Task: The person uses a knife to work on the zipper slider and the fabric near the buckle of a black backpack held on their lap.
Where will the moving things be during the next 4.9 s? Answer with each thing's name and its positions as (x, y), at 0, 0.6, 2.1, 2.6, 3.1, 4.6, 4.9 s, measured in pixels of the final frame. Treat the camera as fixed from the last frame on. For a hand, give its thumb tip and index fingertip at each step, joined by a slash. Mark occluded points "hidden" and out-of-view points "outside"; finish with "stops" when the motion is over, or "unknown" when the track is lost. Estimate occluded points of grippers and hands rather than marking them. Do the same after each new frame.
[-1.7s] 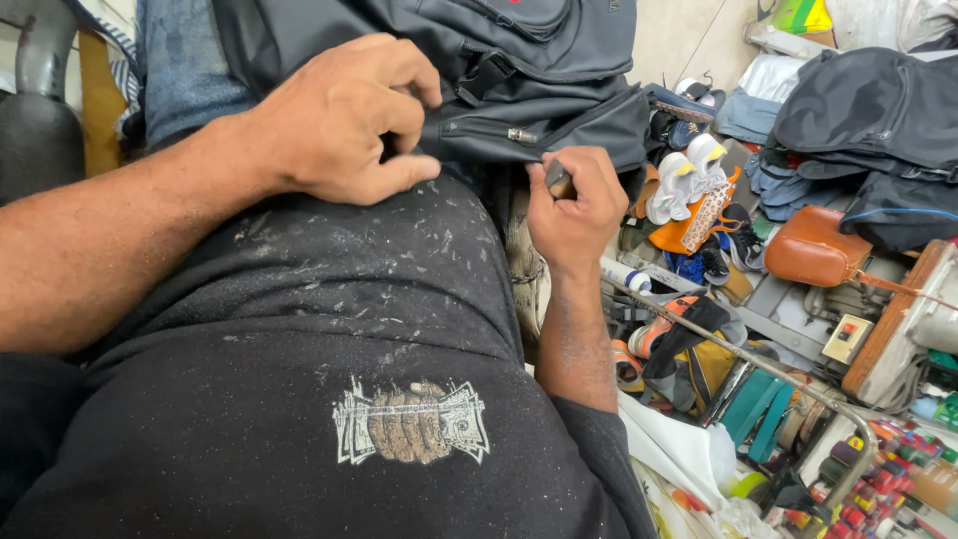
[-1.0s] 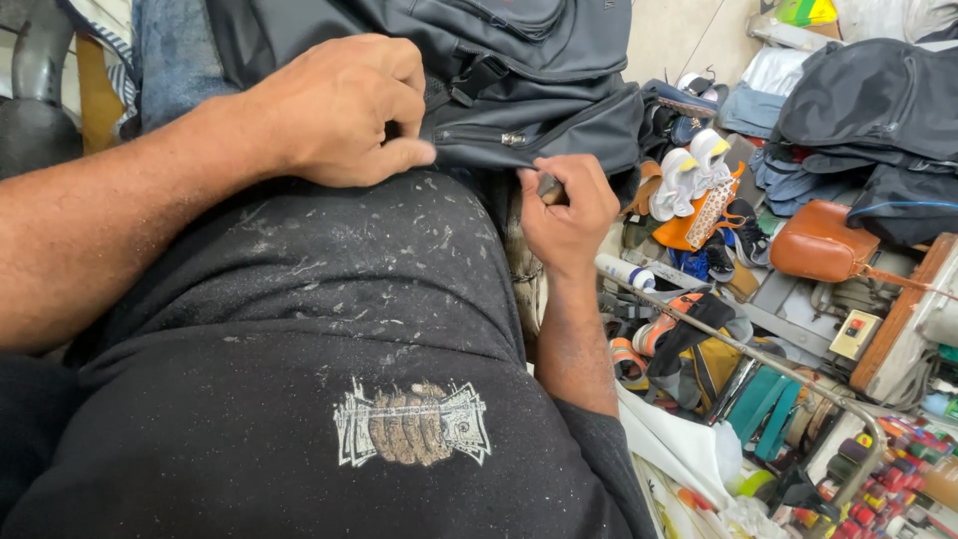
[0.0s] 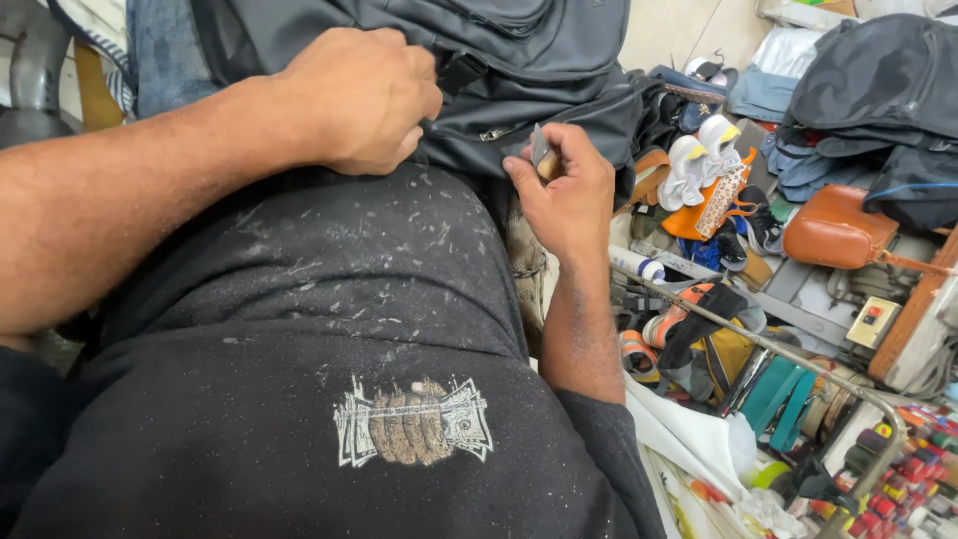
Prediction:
black backpack: (446, 63) outside (441, 39) (442, 42) (441, 43) (444, 50) (446, 52)
wooden-handled knife: (545, 157) (583, 103) (587, 138) (593, 150) (557, 149) (530, 139) (524, 140)
left hand: (416, 130)/(413, 119) (488, 100)/(495, 97) (437, 116)/(440, 115) (438, 119)/(440, 115) (439, 120)/(442, 118) (432, 121)/(438, 124) (428, 122)/(433, 125)
right hand: (512, 161)/(531, 150) (533, 103)/(553, 89) (590, 129)/(604, 115) (587, 153)/(563, 126) (534, 161)/(527, 128) (506, 152)/(507, 126) (500, 151)/(502, 128)

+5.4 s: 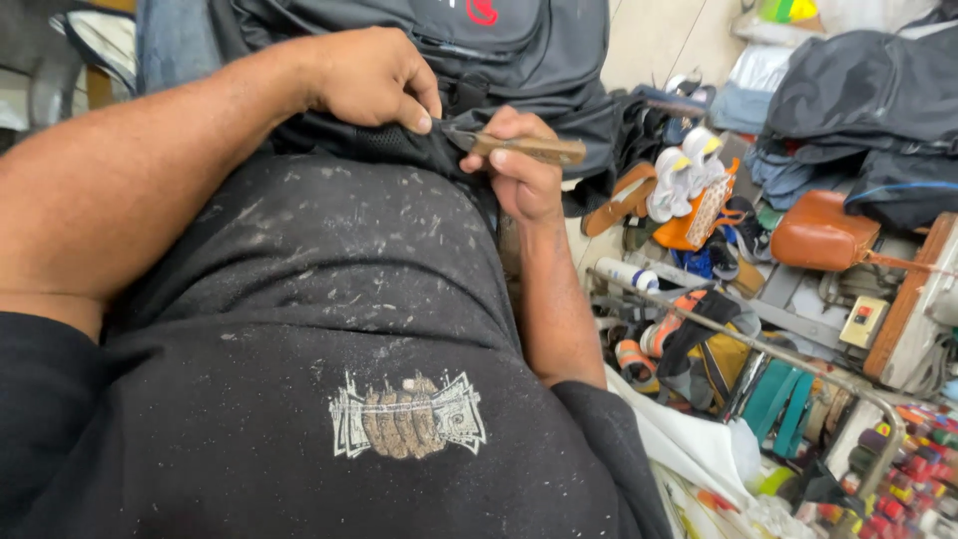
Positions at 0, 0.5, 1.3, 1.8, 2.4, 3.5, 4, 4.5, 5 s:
black backpack: (434, 63) (450, 39) (433, 77) (433, 44) (436, 45) (419, 67) (420, 66) (422, 73) (456, 33)
wooden-handled knife: (515, 147) (514, 143) (534, 171) (505, 148) (546, 124) (634, 95) (645, 106) (653, 45) (718, 102)
left hand: (422, 128)/(431, 128) (422, 74)/(438, 73) (411, 150)/(388, 134) (422, 104)/(418, 94) (427, 98)/(424, 57) (379, 125)/(376, 94) (375, 128)/(373, 99) (389, 131)/(386, 101) (451, 15)/outside
right hand: (499, 156)/(503, 132) (481, 126)/(507, 110) (502, 155)/(510, 131) (467, 118)/(510, 99) (501, 107)/(546, 87) (596, 96)/(634, 76) (624, 82)/(656, 73) (594, 55)/(645, 24) unknown

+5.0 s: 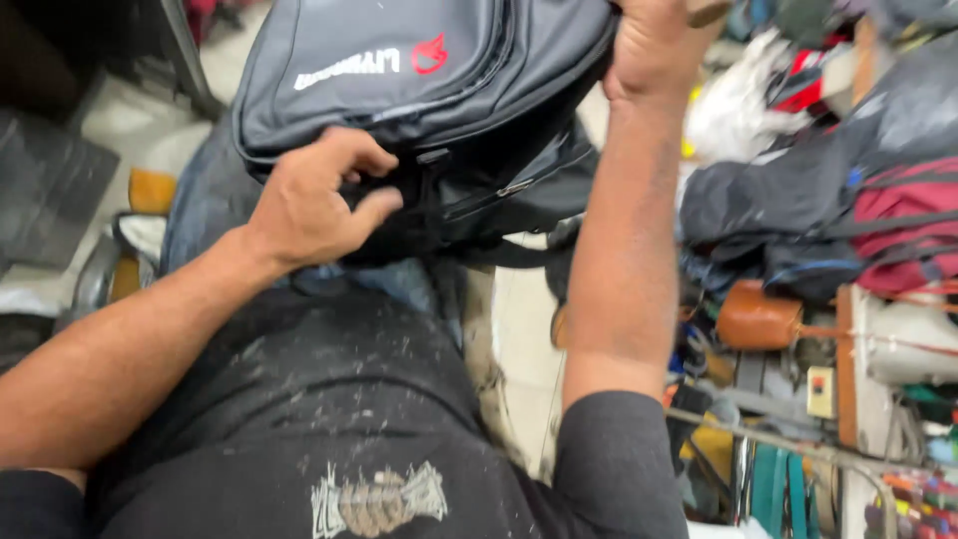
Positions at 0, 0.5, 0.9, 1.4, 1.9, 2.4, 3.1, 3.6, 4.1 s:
black backpack: (402, 206) (430, 169) (433, 203) (428, 225) (429, 233) (441, 230) (376, 205) (366, 209) (363, 211)
wooden-handled knife: (597, 229) (669, 282) (704, 336) (566, 224) (540, 275) (534, 324) (531, 252) (497, 239) (500, 242)
left hand: (393, 199)/(386, 165) (341, 117)/(341, 76) (395, 218)/(411, 228) (396, 275)/(394, 282) (422, 274)/(436, 231) (465, 212)/(469, 202) (465, 197)/(466, 178) (452, 190)/(452, 183) (445, 217)/(429, 193)

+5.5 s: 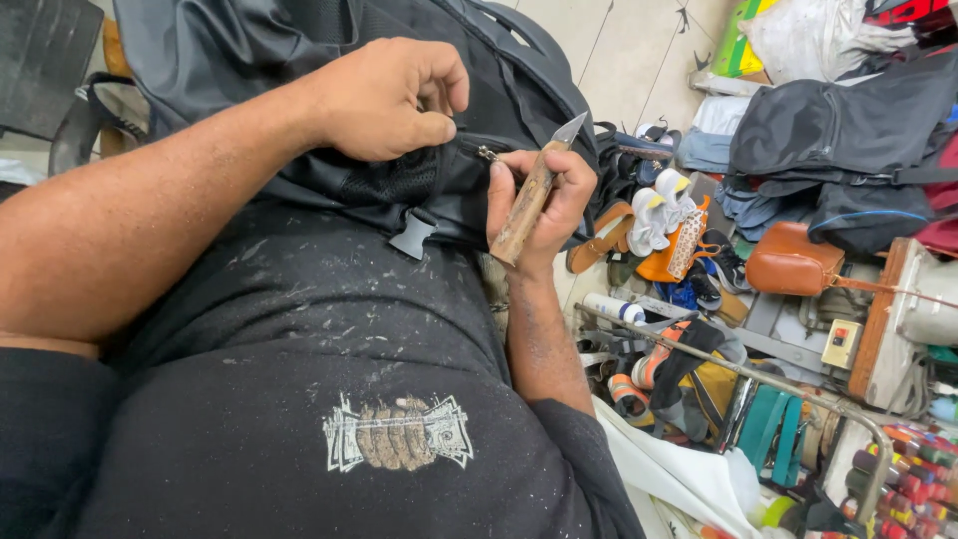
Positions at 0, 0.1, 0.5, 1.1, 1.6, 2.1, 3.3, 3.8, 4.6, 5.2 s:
black backpack: (359, 112) (367, 110) (371, 111) (374, 126) (372, 120) (395, 133) (366, 124) stops
wooden-handled knife: (536, 192) (545, 196) (570, 202) (612, 246) (547, 196) (695, 235) (530, 197) (523, 189) (516, 177) (518, 178)
left hand: (445, 128)/(455, 113) (442, 126)/(452, 112) (433, 129)/(444, 112) (430, 152)/(463, 140) (442, 124)/(452, 100) (438, 144)/(449, 125) (435, 124)/(435, 104) (433, 127)/(430, 106) (436, 120)/(425, 92) (437, 128)/(427, 97)
right hand: (505, 166)/(547, 163) (515, 170)/(557, 166) (534, 180)/(580, 174) (605, 260)/(610, 200) (521, 194)/(527, 167) (691, 229)/(694, 197) (493, 195)/(505, 166) (489, 191)/(498, 164) (484, 184)/(491, 157) (485, 188)/(490, 162)

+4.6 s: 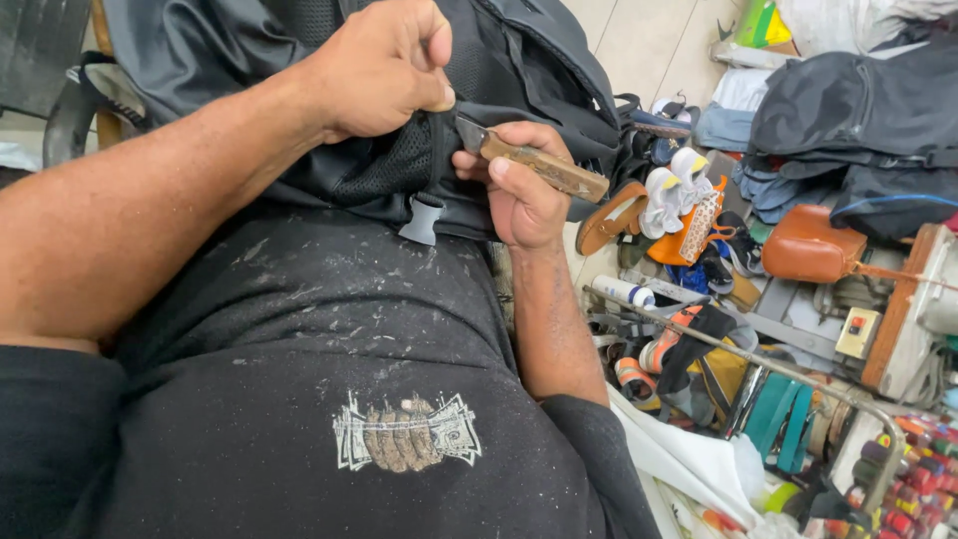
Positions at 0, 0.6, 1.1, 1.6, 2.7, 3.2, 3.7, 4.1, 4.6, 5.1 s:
wooden-handled knife: (531, 162) (533, 163) (552, 162) (540, 163) (535, 161) (535, 161) (535, 160) (535, 166) (532, 174) (597, 198)
left hand: (448, 99)/(437, 70) (449, 107)/(439, 74) (452, 117)/(456, 92) (454, 108)/(449, 78) (458, 118)/(455, 89) (456, 124)/(454, 96) (456, 125)/(457, 97) (455, 125)/(453, 99) (451, 126)/(452, 107) (469, 157)/(462, 120)
right hand: (497, 169)/(506, 140) (498, 173)/(504, 145) (516, 164)/(520, 137) (506, 170)/(510, 142) (505, 169)/(503, 144) (513, 167)/(505, 145) (514, 163)/(507, 144) (511, 169)/(505, 149) (502, 177)/(499, 157) (552, 177)/(585, 146)

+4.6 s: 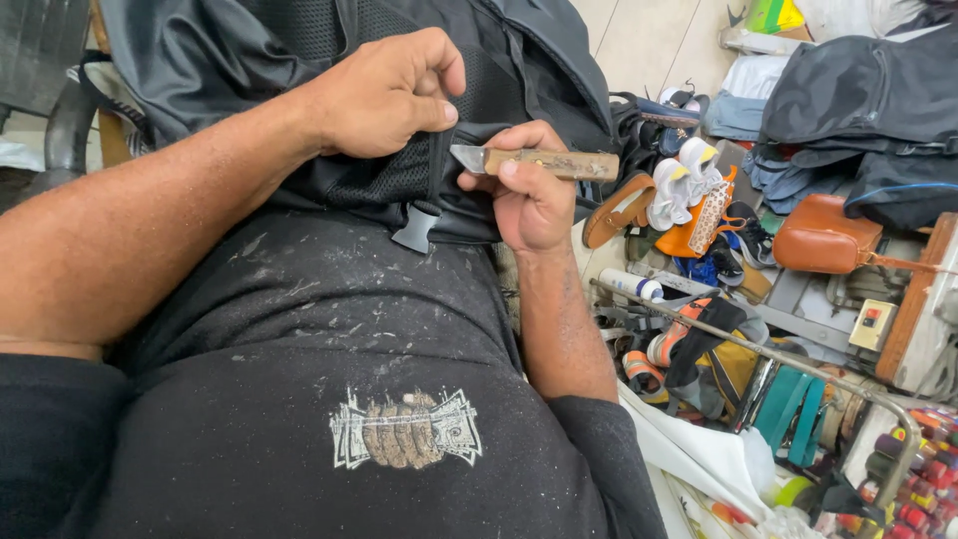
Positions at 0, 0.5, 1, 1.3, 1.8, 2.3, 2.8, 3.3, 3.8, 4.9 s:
black backpack: (365, 108) (368, 107) (372, 101) (370, 101) (364, 104) (358, 101) (342, 112) (359, 115) (357, 107) (350, 106)
wooden-handled knife: (536, 163) (602, 186) (503, 182) (494, 177) (464, 207) (479, 197) (493, 229) (486, 226) (500, 211) (492, 204)
left hand: (451, 115)/(452, 95) (470, 146)/(462, 109) (426, 118)/(444, 101) (419, 120)/(436, 100) (448, 127)/(454, 92) (421, 116)/(449, 87) (410, 116)/(433, 89) (422, 126)/(445, 97) (422, 117)/(446, 90) (442, 156)/(416, 134)
right hand: (504, 166)/(501, 146) (556, 165)/(590, 133) (465, 151)/(496, 146) (451, 150)/(481, 137) (458, 155)/(461, 189) (451, 154)/(462, 154) (452, 160)/(475, 185) (463, 172)/(483, 185) (463, 170)/(494, 161) (461, 148)/(494, 159)

